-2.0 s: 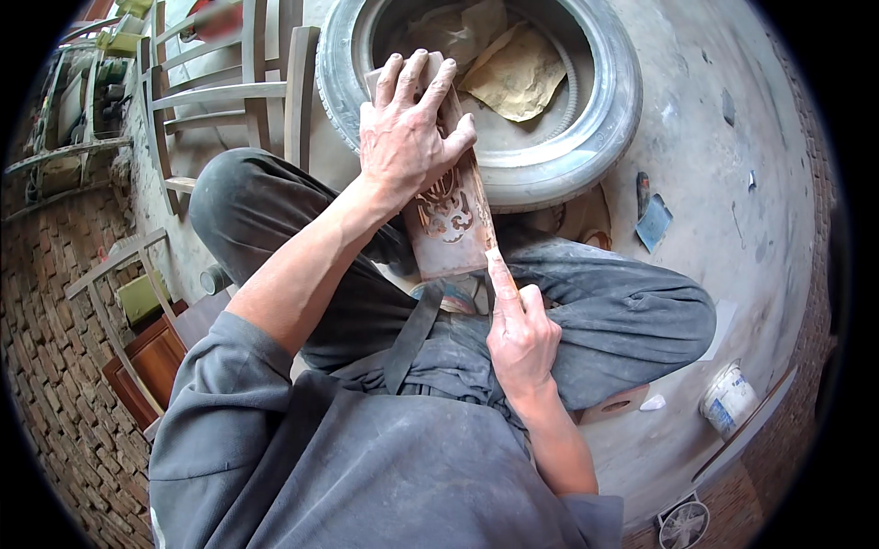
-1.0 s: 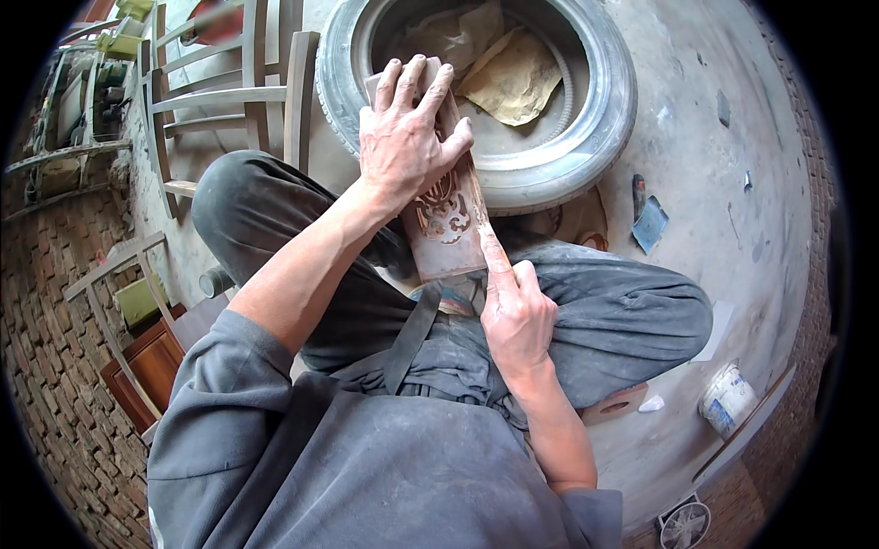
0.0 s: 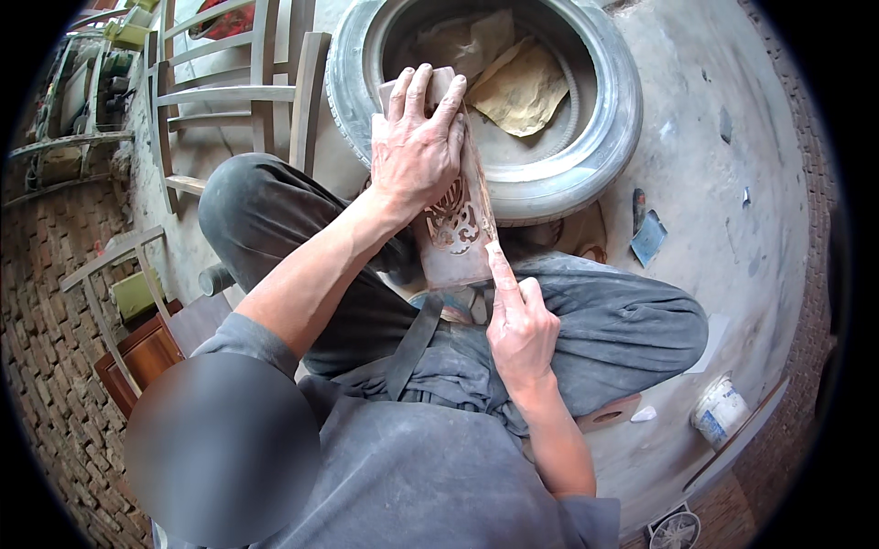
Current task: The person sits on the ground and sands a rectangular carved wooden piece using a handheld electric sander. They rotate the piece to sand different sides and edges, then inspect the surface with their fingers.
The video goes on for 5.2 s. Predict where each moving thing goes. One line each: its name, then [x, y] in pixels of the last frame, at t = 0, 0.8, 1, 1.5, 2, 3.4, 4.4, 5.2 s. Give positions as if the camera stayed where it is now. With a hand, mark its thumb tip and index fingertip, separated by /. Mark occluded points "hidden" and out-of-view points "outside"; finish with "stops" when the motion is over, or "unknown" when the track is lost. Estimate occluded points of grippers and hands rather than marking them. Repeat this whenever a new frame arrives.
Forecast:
thin flat sanding stick: [490, 239] [489, 213] [488, 212] [490, 230] [486, 220] [487, 189] [486, 190] [478, 155]
right hand: [503, 290]/[495, 248] [503, 270]/[494, 223] [499, 266]/[490, 221] [501, 286]/[494, 239] [498, 275]/[490, 231] [500, 246]/[491, 203] [499, 240]/[489, 193] [497, 219]/[484, 170]

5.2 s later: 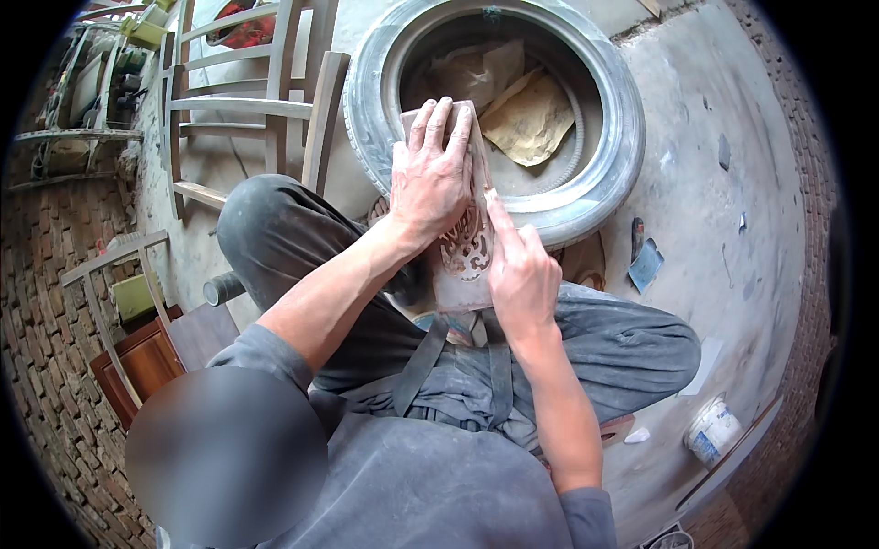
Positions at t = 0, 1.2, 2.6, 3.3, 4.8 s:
thin flat sanding stick: [489, 188] [497, 235] [501, 273] [497, 249] [523, 274]
left hand: [463, 155]/[466, 109] [460, 157]/[464, 109] [456, 158]/[463, 109] [454, 158]/[462, 108] [387, 179]/[365, 135]
right hand: [503, 250]/[494, 204] [505, 290]/[499, 246] [504, 316]/[507, 277] [506, 290]/[504, 255] [498, 278]/[498, 285]

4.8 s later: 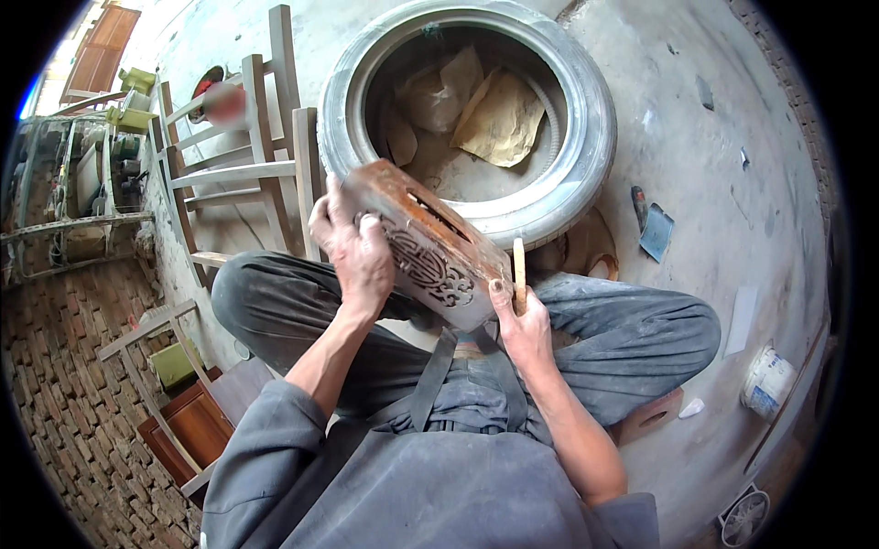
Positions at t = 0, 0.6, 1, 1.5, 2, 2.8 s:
carved wooden tissue box: [426, 244] [444, 265] [458, 274] [473, 276] [490, 275] [496, 282]
thin flat sanding stick: [519, 273] [533, 198] [536, 202] [545, 187] [579, 188] [567, 184]
left hand: [366, 215]/[338, 179] [366, 296]/[360, 282] [380, 296]/[395, 293] [419, 337]/[411, 324] [460, 336]/[403, 309] [456, 284]/[442, 240]
right hand: [492, 283]/[500, 290] [529, 226]/[526, 217] [533, 222]/[535, 206] [552, 200]/[539, 203] [584, 207]/[565, 212] [570, 202]/[559, 211]

